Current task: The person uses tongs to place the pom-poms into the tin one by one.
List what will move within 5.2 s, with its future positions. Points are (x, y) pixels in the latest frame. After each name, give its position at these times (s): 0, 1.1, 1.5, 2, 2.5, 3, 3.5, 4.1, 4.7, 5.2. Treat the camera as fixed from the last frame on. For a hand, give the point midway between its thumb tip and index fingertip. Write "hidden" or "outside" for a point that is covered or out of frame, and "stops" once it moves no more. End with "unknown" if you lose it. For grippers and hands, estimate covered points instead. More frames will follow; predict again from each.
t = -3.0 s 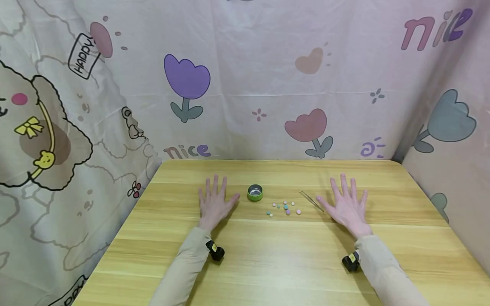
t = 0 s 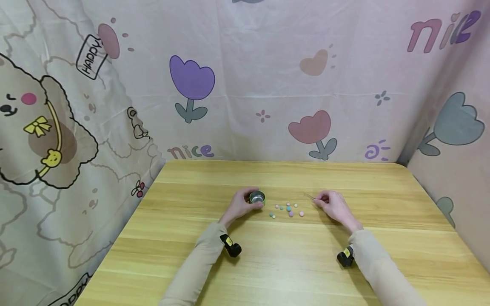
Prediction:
metal tongs: (314, 199) (307, 203) (307, 204) (307, 203) (302, 197) (290, 194) (280, 194) (272, 193) (272, 193) (281, 195)
small cream pom-pom: (296, 205) (296, 205) (296, 205) (295, 204) (290, 200) (278, 195) (269, 196) (260, 196) hidden hidden
right hand: (313, 203) (305, 206) (304, 207) (304, 206) (299, 201) (287, 197) (277, 197) (268, 196) (268, 196) (279, 198)

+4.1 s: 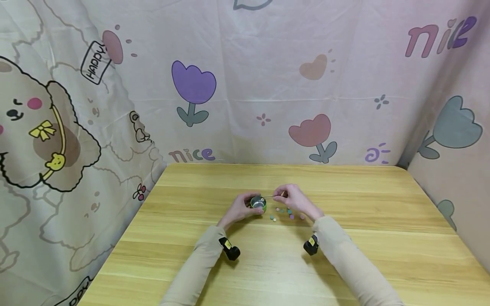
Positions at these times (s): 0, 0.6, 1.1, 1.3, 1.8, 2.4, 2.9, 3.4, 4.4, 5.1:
metal tongs: (273, 196) (273, 196) (282, 198) (287, 198) (298, 201) (309, 205) (314, 209) (314, 213) stops
right hand: (269, 200) (269, 199) (280, 201) (284, 202) (296, 205) (307, 208) (314, 213) (313, 216) stops

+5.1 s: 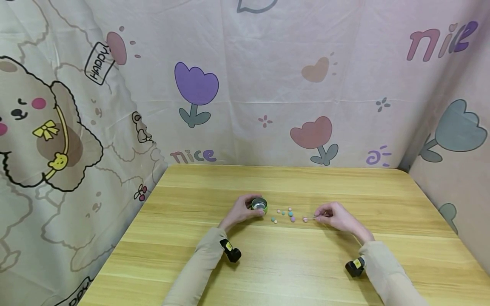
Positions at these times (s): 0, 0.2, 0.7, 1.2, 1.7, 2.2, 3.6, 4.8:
metal tongs: (315, 218) (316, 218) (316, 217) (314, 214) (308, 209) (300, 205) (275, 198) (271, 198)
pink pom-pom: (305, 219) (306, 219) (306, 218) (304, 216) (298, 211) (290, 207) (265, 200) hidden
right hand: (313, 221) (312, 221) (313, 221) (311, 217) (304, 213) (296, 209) (271, 201) (267, 201)

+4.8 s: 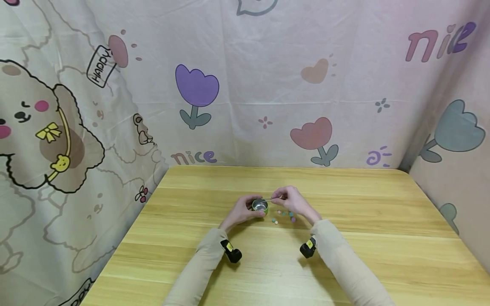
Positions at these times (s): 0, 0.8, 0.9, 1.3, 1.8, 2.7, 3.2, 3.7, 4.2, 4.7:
metal tongs: (272, 199) (291, 203) (294, 203) (301, 206) (303, 209) (304, 215) stops
right hand: (267, 202) (290, 207) (292, 207) (298, 209) (302, 214) (303, 219) stops

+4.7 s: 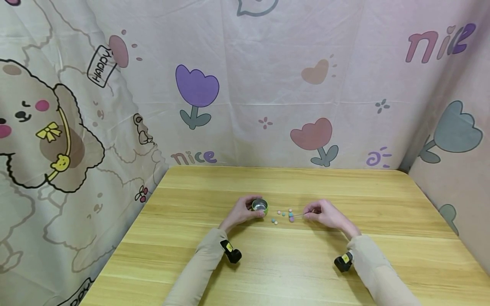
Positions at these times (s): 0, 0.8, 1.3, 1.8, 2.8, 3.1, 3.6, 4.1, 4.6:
metal tongs: (303, 215) (303, 216) (302, 214) (296, 209) (280, 200) (276, 199) (274, 199) (274, 199) (281, 201)
purple pom-pom: (292, 219) (292, 220) (291, 219) (286, 213) (269, 203) (265, 202) (263, 202) (261, 206) (261, 206)
right hand: (302, 218) (301, 219) (301, 218) (295, 213) (277, 203) (273, 201) (270, 201) (271, 202) (278, 204)

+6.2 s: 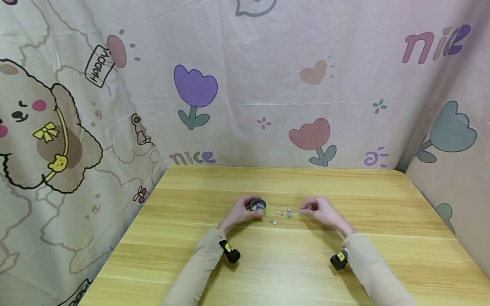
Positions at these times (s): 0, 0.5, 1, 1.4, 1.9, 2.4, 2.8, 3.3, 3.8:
metal tongs: (300, 210) (300, 212) (300, 211) (300, 211) (300, 210) (298, 208) (294, 206) (286, 202) (279, 200)
teal pom-pom: (289, 215) (289, 215) (289, 215) (289, 215) (289, 214) (286, 211) (283, 208) (276, 205) (268, 202)
right hand: (297, 213) (298, 215) (298, 215) (298, 215) (297, 214) (295, 212) (291, 209) (284, 205) (275, 203)

